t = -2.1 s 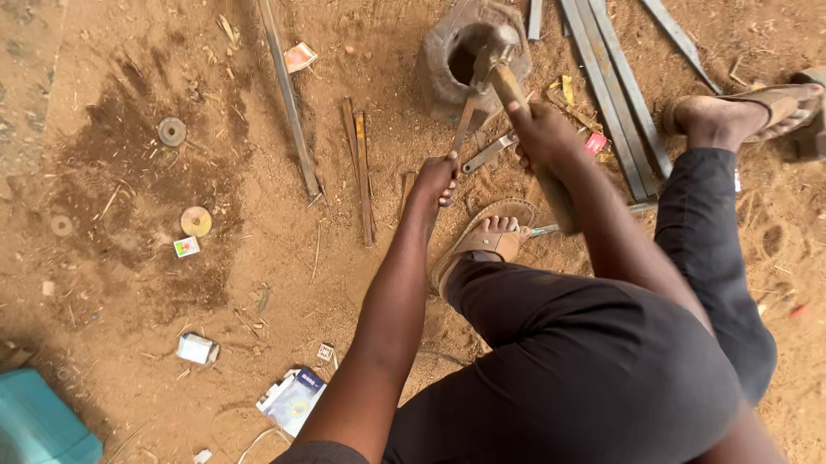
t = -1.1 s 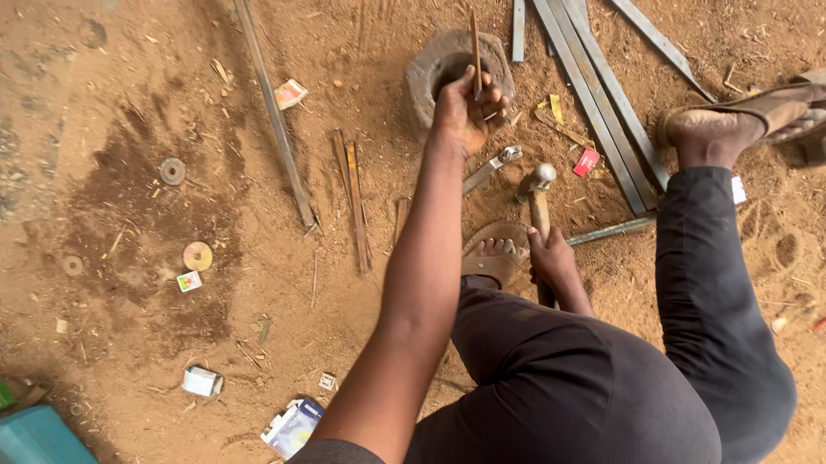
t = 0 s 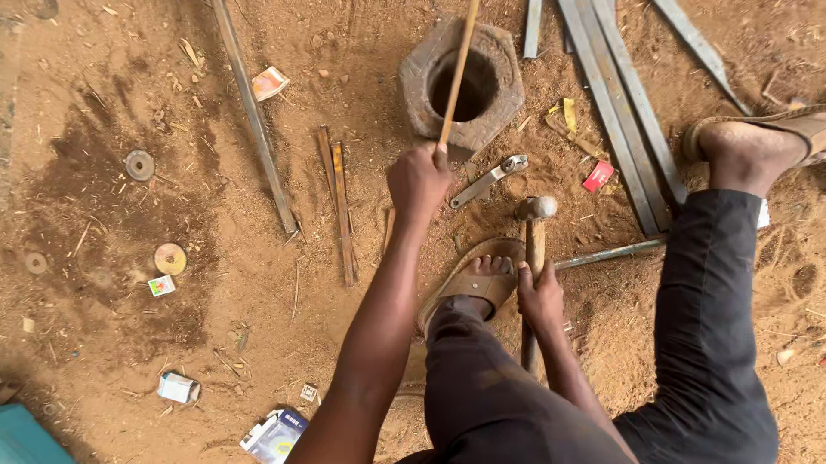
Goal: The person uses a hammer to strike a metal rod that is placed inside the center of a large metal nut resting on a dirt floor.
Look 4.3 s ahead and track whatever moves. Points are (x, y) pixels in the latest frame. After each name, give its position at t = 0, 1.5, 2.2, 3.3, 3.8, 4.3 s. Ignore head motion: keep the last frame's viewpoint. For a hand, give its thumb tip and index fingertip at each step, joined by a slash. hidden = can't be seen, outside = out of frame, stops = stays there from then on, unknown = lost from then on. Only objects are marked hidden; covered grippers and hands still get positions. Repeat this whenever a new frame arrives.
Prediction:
wooden-handled hammer: (533, 273) (506, 106) (555, 277) (563, 278) (572, 271) (532, 143)
rusty flat metal strip: (457, 77) (463, 110) (460, 140) (466, 99) (473, 119) (483, 126)
left hand: (440, 153)/(438, 165) (456, 168)/(465, 179) (430, 107)/(424, 107) (456, 84)/(480, 106) (474, 172)/(483, 192) (475, 179)/(487, 202)
right hand: (524, 265)/(534, 272) (490, 95)/(500, 111) (547, 257)/(556, 269) (555, 263)/(560, 276) (563, 261)/(566, 273) (518, 138)/(525, 146)

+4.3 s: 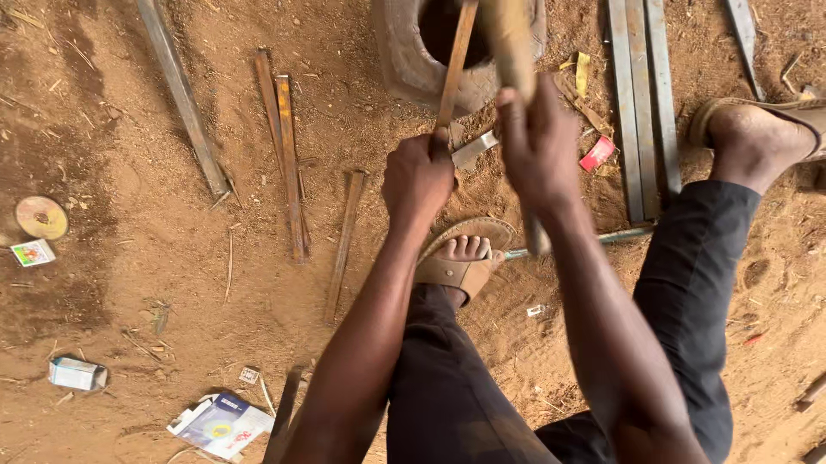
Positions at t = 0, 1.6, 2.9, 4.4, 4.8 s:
wooden-handled hammer: (520, 97) (557, 205) (534, 114) (527, 144) (531, 144)
rusty flat metal strip: (456, 62) (438, 50) (428, 99) (489, 85) (443, 80)
left hand: (440, 134)/(451, 164) (409, 48)/(392, 42) (419, 113)/(443, 135) (465, 54)/(498, 93) (438, 141)/(432, 151)
right hand: (505, 88)/(509, 99) (552, 210)/(538, 210) (529, 81)/(522, 83) (515, 142)/(522, 161) (519, 147)/(520, 158)

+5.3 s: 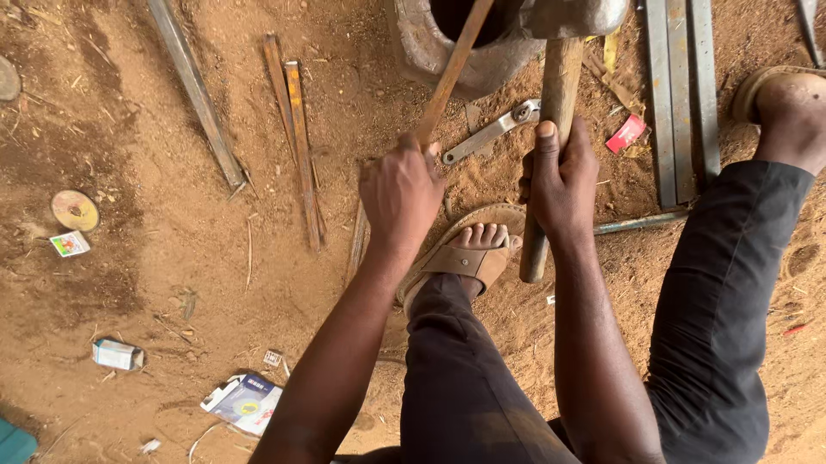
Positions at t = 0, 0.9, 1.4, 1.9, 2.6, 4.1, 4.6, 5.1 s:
wooden-handled hammer: (554, 119) (538, 89) (564, 139) (568, 198) (601, 141) (527, 116) (537, 129) (555, 87)
rusty flat metal strip: (454, 67) (465, 32) outside outside outside outside outside outside
left hand: (426, 145)/(415, 142) (449, 61)/(471, 106) outside outside (403, 37)/(418, 49) outside/(468, 42) outside (461, 73)/(472, 112)
right hand: (546, 123)/(544, 139) (520, 118)/(525, 122) (555, 144)/(547, 145) (564, 189)/(552, 202) (593, 152)/(578, 160) (522, 97)/(525, 112) (529, 106)/(540, 118) (548, 86)/(548, 108)

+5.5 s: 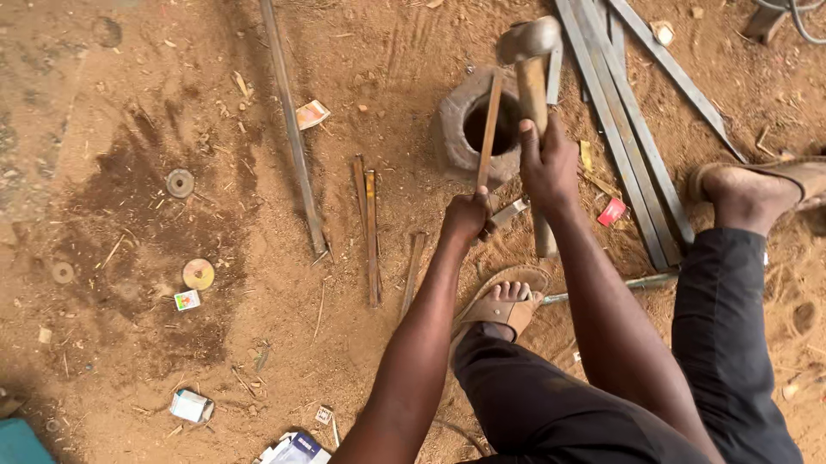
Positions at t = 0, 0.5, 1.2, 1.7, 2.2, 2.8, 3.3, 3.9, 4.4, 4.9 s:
wooden-handled hammer: (536, 129) (548, 213) (544, 219) (532, 154) (551, 240) (523, 271) (566, 154) (534, 122) (551, 150) (542, 219)
rusty flat metal strip: (489, 135) (483, 133) (472, 137) (482, 146) (509, 143) (484, 143) (486, 108) (477, 129) (474, 134) (501, 132)
left hand: (480, 188)/(489, 218) (477, 185)/(483, 198) (478, 180)/(490, 199) (480, 186)/(482, 207) (494, 146)/(526, 149) (479, 201)/(483, 214) (472, 186)/(469, 196) (466, 199)/(464, 204) (474, 189)/(477, 199) (491, 137)/(508, 155)
right hand: (523, 125)/(526, 133) (537, 200)/(542, 214) (539, 210)/(539, 223) (531, 147)/(532, 158) (548, 227)/(549, 232) (526, 273)/(528, 268) (551, 169)/(552, 162) (530, 121)/(529, 132) (545, 158)/(547, 164) (532, 207)/(538, 219)

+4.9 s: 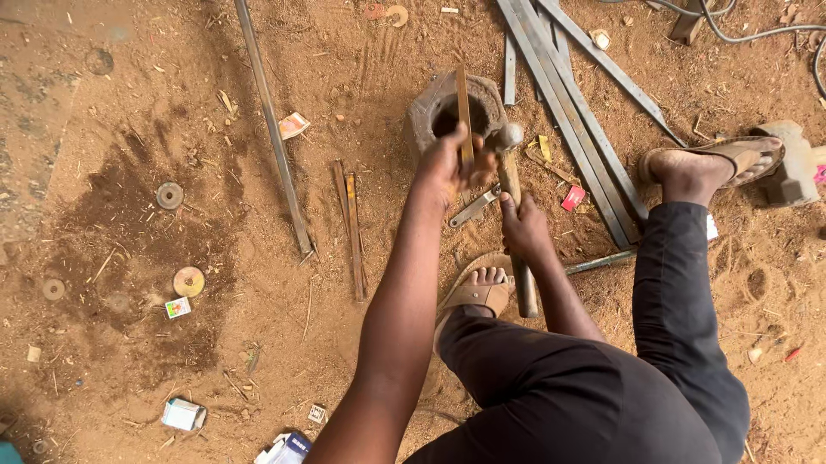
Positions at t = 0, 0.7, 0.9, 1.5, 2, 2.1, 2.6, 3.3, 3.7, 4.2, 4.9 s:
wooden-handled hammer: (514, 209) (513, 177) (501, 146) (533, 229) (523, 225) (524, 226) (528, 237) (515, 183) (511, 189) (511, 183) (497, 157)
rusty flat metal strip: (465, 116) (451, 95) (453, 102) (367, 163) (325, 226) stops
rusty flat metal strip: (391, 257) (391, 257) (391, 257) (379, 256) (371, 256) (372, 254) (430, 207) (442, 205) (445, 207) (440, 197) (440, 190)
left hand: (461, 133)/(477, 148) (451, 158)/(452, 177) (453, 164)/(456, 188) (393, 217)/(401, 229) (384, 293)/(368, 291) (378, 290)/(369, 286) (432, 255)/(437, 255) (442, 249)/(449, 255) (445, 254)/(442, 249) (426, 237)/(424, 227) (437, 243)/(433, 238)
right hand: (504, 197)/(510, 209) (512, 177)/(508, 183) (488, 144)/(496, 140) (526, 222)/(532, 231) (515, 226)/(526, 233) (516, 227)/(525, 234) (527, 236)/(525, 246) (505, 172)/(510, 184) (495, 171)/(504, 189) (497, 168)/(502, 184) (487, 162)/(493, 171)

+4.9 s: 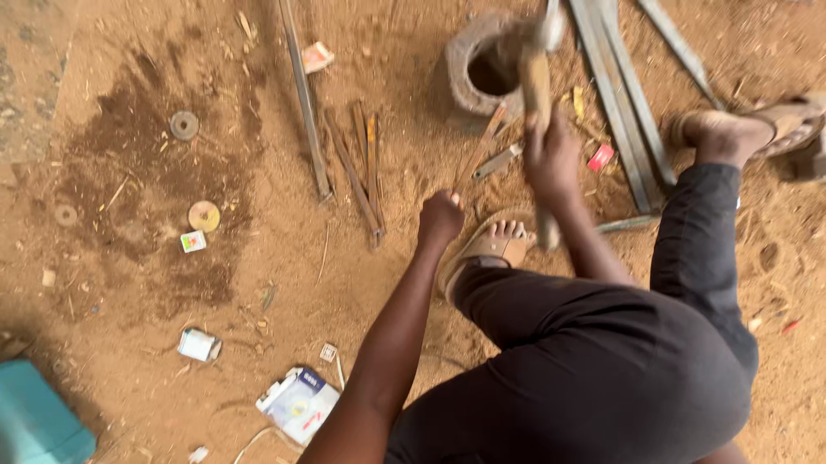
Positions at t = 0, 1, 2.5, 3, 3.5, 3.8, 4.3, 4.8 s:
wooden-handled hammer: (539, 119) (543, 124) (542, 206) (583, 189) (549, 195) (549, 228) (539, 209) (527, 164)
rusty flat metal strip: (478, 150) (476, 151) (483, 143) (486, 150) (481, 149) (473, 188) (475, 152) (480, 167)
left hand: (456, 206)/(451, 201) (463, 193)/(464, 222) (456, 186)/(455, 193) (439, 201)/(436, 188) (449, 199)/(450, 188) (429, 174)/(442, 175) (462, 176)/(469, 175) (464, 186)/(474, 186)
right hand: (528, 123)/(531, 134) (536, 131)/(539, 132) (540, 204)/(533, 215) (581, 201)/(569, 202) (544, 192)/(535, 202) (546, 218)/(542, 234) (540, 213)/(534, 217) (520, 147)/(521, 165)

